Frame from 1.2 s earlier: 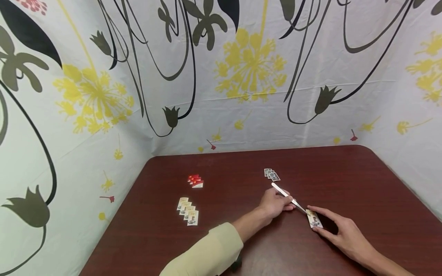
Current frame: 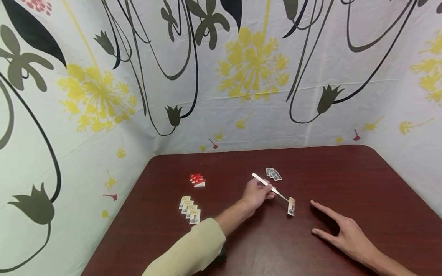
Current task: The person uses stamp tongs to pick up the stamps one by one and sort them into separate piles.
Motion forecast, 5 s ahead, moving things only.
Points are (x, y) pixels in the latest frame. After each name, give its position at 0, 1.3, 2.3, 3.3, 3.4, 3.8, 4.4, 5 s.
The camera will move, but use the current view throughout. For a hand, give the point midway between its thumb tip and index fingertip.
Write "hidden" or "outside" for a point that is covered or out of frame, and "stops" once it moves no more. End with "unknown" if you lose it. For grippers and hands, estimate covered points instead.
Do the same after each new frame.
metal stamp tongs: (271, 187) (263, 187) (263, 190) (263, 194) (263, 194) (258, 190) (224, 186) (192, 193)
yellow and white portrait stamp: (291, 206) (284, 210) (282, 212) (284, 213) (284, 213) (280, 207) (244, 202) (208, 212)
left hand: (275, 185) (267, 185) (268, 189) (268, 194) (269, 194) (264, 190) (230, 185) (197, 193)
right hand: (315, 217) (297, 224) stops

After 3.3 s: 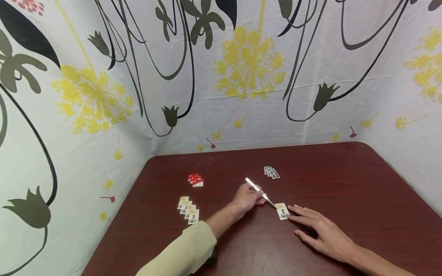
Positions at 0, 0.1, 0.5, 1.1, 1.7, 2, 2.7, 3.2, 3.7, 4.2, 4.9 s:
metal stamp tongs: (261, 192) (261, 192) (257, 188) (223, 185) (190, 193) (184, 196) (184, 199) (181, 196) (186, 186) (216, 187) (236, 190)
yellow and white portrait stamp: (282, 211) (282, 211) (279, 205) (242, 201) (206, 212) (199, 218) (196, 222) (197, 222) (197, 222) (197, 222) hidden
left hand: (267, 192) (267, 192) (262, 188) (228, 184) (195, 192) (188, 199) (190, 197) (187, 195) (191, 184) (220, 184) (240, 185)

